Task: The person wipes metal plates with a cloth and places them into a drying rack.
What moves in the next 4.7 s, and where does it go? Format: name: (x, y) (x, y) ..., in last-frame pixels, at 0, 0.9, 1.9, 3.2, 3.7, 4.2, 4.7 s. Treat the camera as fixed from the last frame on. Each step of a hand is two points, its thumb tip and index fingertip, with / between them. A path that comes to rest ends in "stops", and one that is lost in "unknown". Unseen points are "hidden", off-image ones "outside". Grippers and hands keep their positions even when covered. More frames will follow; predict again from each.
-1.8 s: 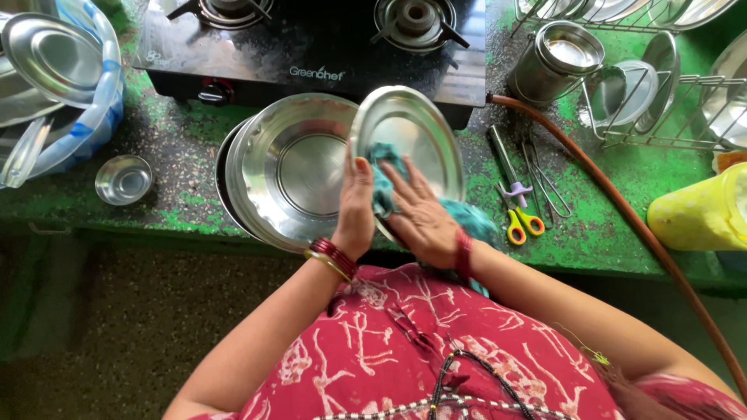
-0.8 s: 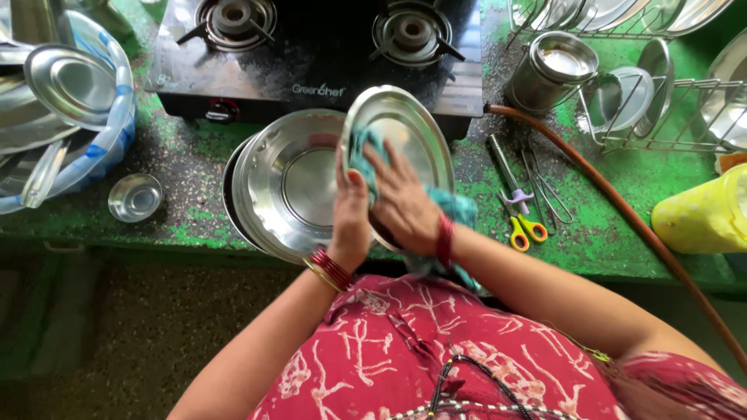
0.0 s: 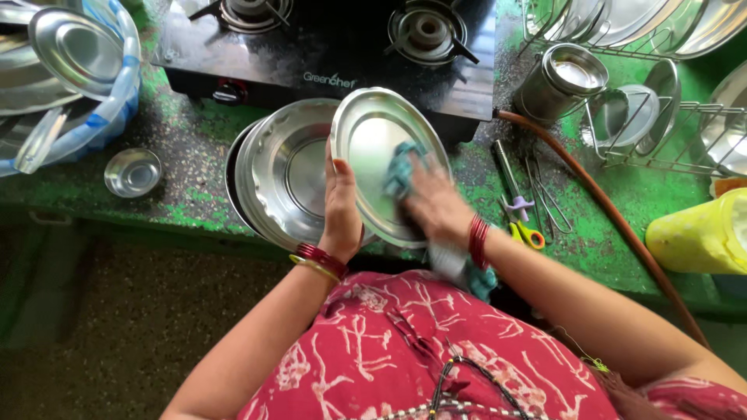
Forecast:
round steel plate: (389, 166) (403, 169) (389, 132) (407, 184) (414, 175) stops
teal cloth: (418, 192) (436, 150) (432, 205) (424, 196) (427, 193) stops
left hand: (335, 162)/(337, 132) (366, 177)/(359, 138) (376, 195)/(348, 141) (399, 198)/(380, 163) (404, 192)/(386, 158) (405, 190)/(387, 156) (420, 194)/(396, 158)
right hand: (409, 195)/(403, 153) (420, 153)/(419, 111) (432, 169)/(423, 162) (419, 215)/(425, 183) stops

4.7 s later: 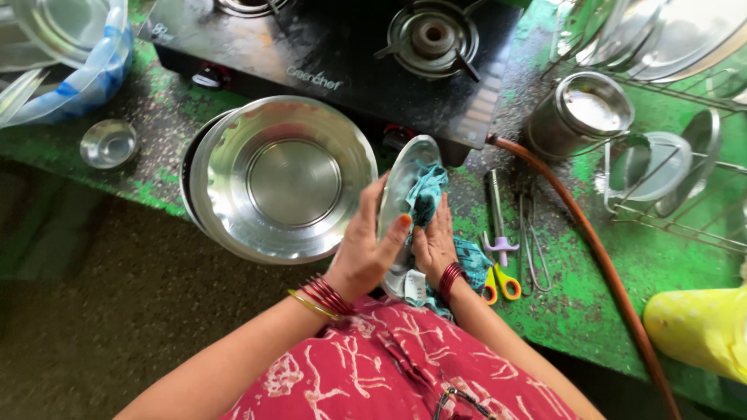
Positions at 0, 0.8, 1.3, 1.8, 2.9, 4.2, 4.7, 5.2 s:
round steel plate: (409, 198) (402, 205) (403, 206) (394, 206) (401, 190) (401, 219) (395, 218) (401, 213)
teal cloth: (427, 204) (410, 186) (403, 199) (395, 228) (395, 211) (417, 186) (401, 178) (392, 191)
left hand: (405, 220)/(388, 174) (380, 184)/(385, 159) (377, 192)/(381, 170) (359, 189)/(365, 170) (364, 168)/(372, 151) (376, 181)/(381, 163) (364, 174)/(374, 159) (362, 176)/(367, 163)
right hand: (415, 229)/(427, 194) (396, 188)/(405, 157) (387, 217)/(399, 180) (385, 249)/(385, 213) (388, 248)/(390, 209) (407, 196)/(413, 165) (396, 199)/(408, 166) (386, 225)/(397, 187)

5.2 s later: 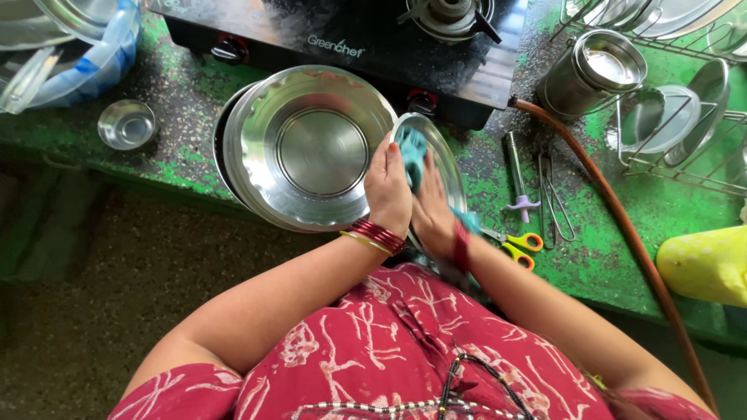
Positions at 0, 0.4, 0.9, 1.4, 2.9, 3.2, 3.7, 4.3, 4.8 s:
round steel plate: (430, 181) (425, 174) (424, 182) (418, 183) (419, 184) (454, 156) (472, 144) (435, 140) (435, 132)
teal cloth: (416, 163) (444, 200) (443, 170) (437, 159) (446, 163) (488, 157) (499, 149) (467, 125) (458, 124)
left hand: (393, 146)/(394, 135) (392, 142)/(396, 128) (397, 146)/(399, 132) (392, 145)/(394, 132) (408, 163)/(397, 132) (435, 183)/(451, 127) (441, 181)/(462, 118) (418, 124)/(416, 89) (410, 116)/(408, 82)
right hand: (412, 197)/(420, 159) (433, 215)/(447, 184) (434, 180)/(441, 152) (428, 172)/(430, 145) (440, 175)/(446, 147) (486, 127)/(500, 107) (547, 65)/(517, 65) (453, 116)/(468, 69) (450, 118)/(463, 79)

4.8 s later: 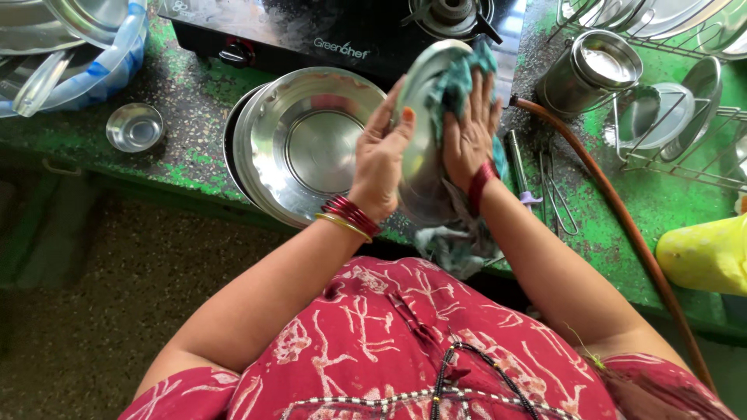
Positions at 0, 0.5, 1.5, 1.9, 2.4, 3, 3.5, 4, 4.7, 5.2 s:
round steel plate: (434, 131) (426, 131) (425, 124) (419, 118) (428, 130) (413, 140) (406, 131) (422, 127) (402, 127) (414, 128)
teal cloth: (458, 123) (455, 126) (445, 206) (427, 203) (443, 139) (425, 156) (398, 163) (400, 147) (423, 143) (409, 149)
left hand: (410, 115)/(408, 82) (398, 114)/(396, 82) (344, 89)/(343, 71) (345, 82)/(391, 74) (383, 123)/(391, 88) (368, 126)/(383, 102) (359, 118)/(377, 103) (373, 121)/(386, 103) (350, 114)/(366, 92) (369, 119)/(380, 93)
right hand: (449, 117)/(462, 78) (437, 147)/(437, 111) (452, 192)/(451, 186) (448, 203)/(435, 181) (436, 132)/(428, 94) (427, 171)/(436, 127) (406, 184)/(404, 142) (399, 180)/(396, 137) (419, 156)/(411, 121) (409, 176)/(404, 132)

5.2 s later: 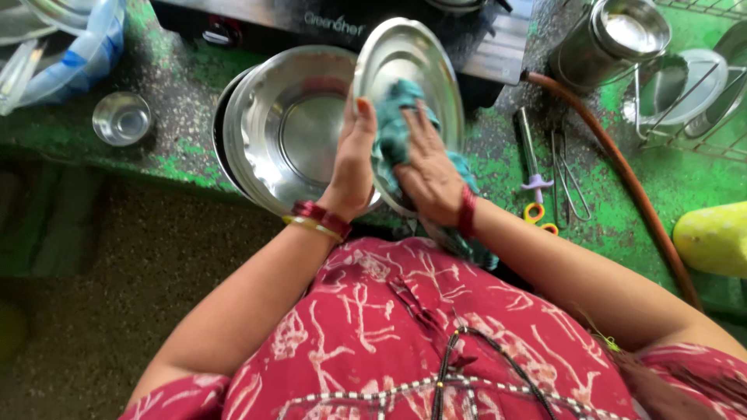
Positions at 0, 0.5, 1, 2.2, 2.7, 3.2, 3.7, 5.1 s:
round steel plate: (409, 112) (422, 126) (429, 126) (390, 99) (392, 99) (403, 114) (417, 129) (411, 133)
teal cloth: (406, 134) (405, 125) (421, 106) (410, 156) (397, 148) (388, 141) (406, 111) (413, 103)
left hand: (361, 105)/(372, 77) (373, 108)/(391, 86) (387, 113)/(393, 79) (347, 97)/(354, 66) (351, 100)/(357, 71) (348, 102)/(357, 77) (370, 115)/(377, 91) (364, 117)/(375, 90)
right hand: (407, 163)/(400, 117) (402, 163)/(394, 117) (409, 137)/(410, 86) (404, 177)/(402, 132) (400, 177)/(394, 134) (393, 174)/(380, 133) (404, 144)/(400, 94) (406, 127)/(405, 77)

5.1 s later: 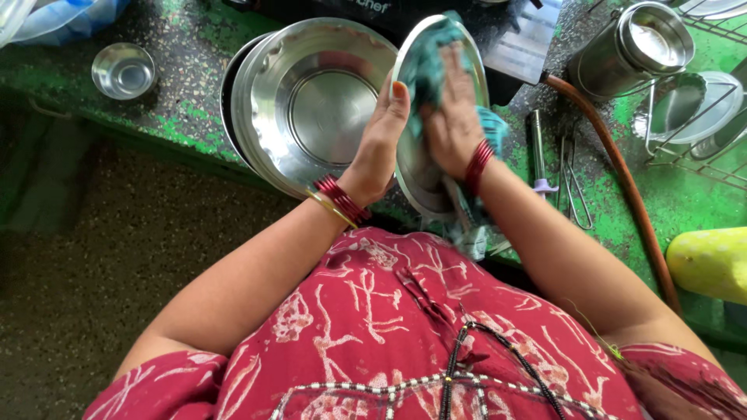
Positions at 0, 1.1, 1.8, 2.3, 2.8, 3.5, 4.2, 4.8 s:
round steel plate: (439, 114) (409, 89) (412, 86) (445, 97) (437, 105) (421, 113) (439, 123) (408, 91)
teal cloth: (441, 84) (410, 167) (420, 156) (418, 164) (425, 139) (440, 125) (444, 97) (442, 115)
left hand: (394, 90)/(405, 65) (341, 57)/(358, 46) (353, 61)/(372, 42) (385, 72)/(397, 63) (388, 92)/(404, 67) (379, 100)/(388, 69) (402, 107)/(405, 73) (363, 81)/(377, 49)
right hand: (431, 109)/(437, 56) (420, 198)/(395, 161) (426, 185)/(417, 144) (435, 183)/(417, 155) (419, 148)/(419, 102) (430, 144)/(443, 94) (431, 109)/(433, 60) (431, 136)/(439, 87)

